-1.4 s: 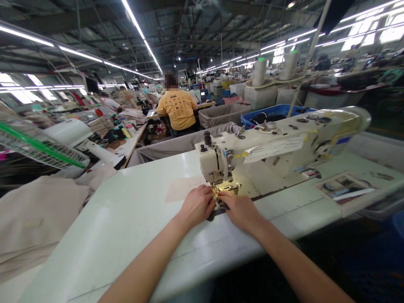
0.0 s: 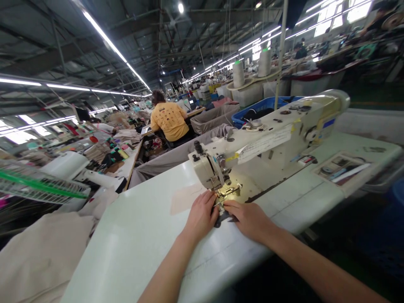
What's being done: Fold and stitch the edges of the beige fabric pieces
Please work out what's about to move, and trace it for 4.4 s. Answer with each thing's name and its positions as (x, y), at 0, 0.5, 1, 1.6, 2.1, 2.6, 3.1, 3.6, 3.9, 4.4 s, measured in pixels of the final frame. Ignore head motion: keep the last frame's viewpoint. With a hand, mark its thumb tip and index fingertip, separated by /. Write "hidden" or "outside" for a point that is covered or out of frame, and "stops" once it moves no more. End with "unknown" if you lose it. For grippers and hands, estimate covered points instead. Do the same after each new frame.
folded beige fabric piece: (191, 198) (189, 203) (237, 251) (236, 244) (235, 244) (232, 234) (223, 217) (222, 212) (221, 212) (217, 214)
small dark thread snips: (230, 218) (231, 217) (235, 223) (234, 220) (234, 220) (243, 235) (235, 218) (246, 206) stops
left hand: (217, 206)/(219, 196) (218, 205)/(217, 194) (219, 214)/(223, 205) (220, 209)/(223, 204) (219, 209)/(224, 204) (232, 235)/(234, 224) (222, 219)/(225, 214) (223, 221)/(227, 209) (224, 222)/(227, 210) (223, 228)/(223, 213)
right hand: (236, 217)/(222, 210) (235, 216)/(222, 210) (230, 223)/(226, 216) (231, 219)/(226, 212) (232, 219)/(226, 212) (241, 232)/(231, 220) (232, 217)/(226, 213) (244, 204)/(239, 202) stops

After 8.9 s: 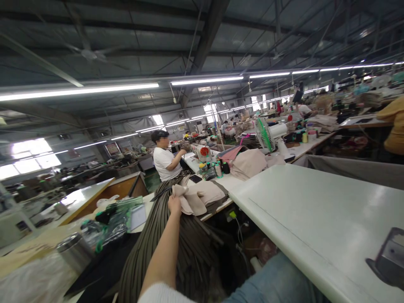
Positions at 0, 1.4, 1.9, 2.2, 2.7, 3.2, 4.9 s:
stack of beige fabric pieces: (188, 199) (193, 194) (178, 197) (198, 185) outside hidden hidden
left hand: (184, 192)/(179, 191) (201, 197)/(198, 194) (177, 187)/(173, 187) (191, 177)/(191, 175) outside unknown

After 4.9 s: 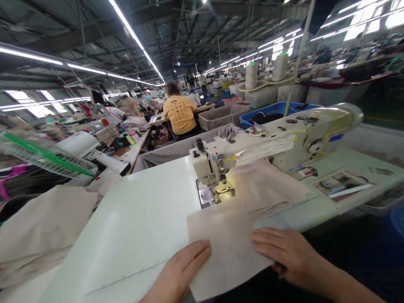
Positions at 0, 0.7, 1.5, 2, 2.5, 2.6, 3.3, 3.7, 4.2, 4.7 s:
small dark thread snips: (278, 269) (248, 212) (240, 219) (241, 220) (241, 221) (241, 221) (243, 222) (242, 222) (243, 222) (240, 218)
folded beige fabric piece: (227, 246) (207, 219) (206, 224) (208, 226) (207, 226) (208, 227) (208, 230) (208, 231) (208, 230) (205, 228)
left hand: (193, 265)/(211, 251) (183, 225)/(188, 232) (182, 233)/(187, 226) (181, 236)/(188, 227) (181, 237)/(188, 228) (181, 235)/(188, 228) (178, 239)/(185, 234) (179, 239)/(185, 233) (178, 238)/(185, 233) (179, 234)/(184, 233)
right hand: (280, 256)/(257, 254) (232, 213)/(238, 208) (228, 217)/(226, 217) (229, 219)/(229, 219) (227, 220)/(228, 220) (228, 222)/(228, 221) (229, 223)/(230, 222) (230, 222)/(230, 223) (230, 223)/(230, 224) (228, 216)/(227, 219)

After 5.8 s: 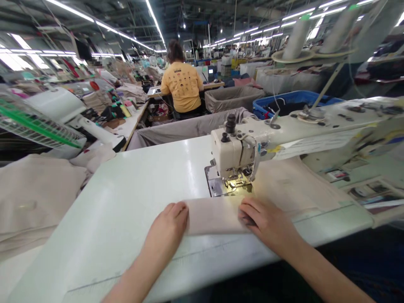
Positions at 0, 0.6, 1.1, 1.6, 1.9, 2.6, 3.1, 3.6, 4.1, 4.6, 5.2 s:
small dark thread snips: (249, 221) (238, 222) (236, 221) (234, 216) (235, 215) (230, 202) (233, 204) (237, 207) (240, 223) (237, 213) (233, 202)
folded beige fabric piece: (216, 215) (218, 191) (216, 190) (215, 187) (215, 180) (211, 170) (212, 169) (197, 192) (199, 210) (198, 204) (194, 185)
left hand: (184, 214)/(190, 213) (217, 184)/(218, 174) (219, 181)/(221, 170) unknown
right hand: (247, 215)/(241, 215) (235, 219)/(232, 213) (234, 215)/(231, 212) (232, 214)/(231, 211) (233, 213)/(230, 209) (231, 201)/(227, 195) (232, 203)/(229, 197) (235, 207)/(231, 200) (240, 219)/(233, 213) (237, 213)/(231, 209) (232, 201)/(230, 198)

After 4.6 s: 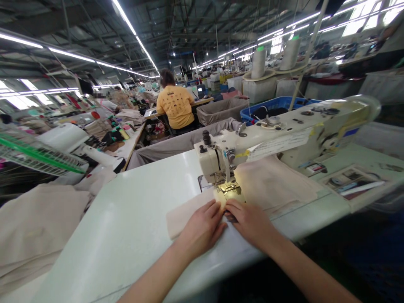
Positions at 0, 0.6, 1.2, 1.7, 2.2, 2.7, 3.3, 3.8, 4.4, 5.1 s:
small dark thread snips: (230, 216) (226, 206) (227, 211) (227, 210) (235, 215) (240, 218) (232, 219) (232, 222) (231, 216) (230, 215)
folded beige fabric piece: (193, 211) (189, 194) (187, 194) (188, 195) (190, 239) (204, 219) (204, 220) (192, 215) (192, 215) (191, 212)
left hand: (226, 224)/(228, 211) (217, 199)/(218, 195) (217, 199)/(220, 192) (216, 197)/(218, 194) (201, 207)/(207, 206) (183, 210)/(179, 212) (186, 214)/(184, 215) (223, 213)/(224, 201) (223, 208)/(224, 195) (223, 208)/(223, 195)
right hand: (229, 216)/(225, 213) (224, 206)/(223, 203) (227, 210)/(222, 204) (228, 210)/(223, 204) (236, 214)/(228, 208) (235, 218)/(226, 211) (229, 223)/(224, 206) (236, 221)/(225, 219) (236, 215)/(225, 215) (235, 213)/(224, 212)

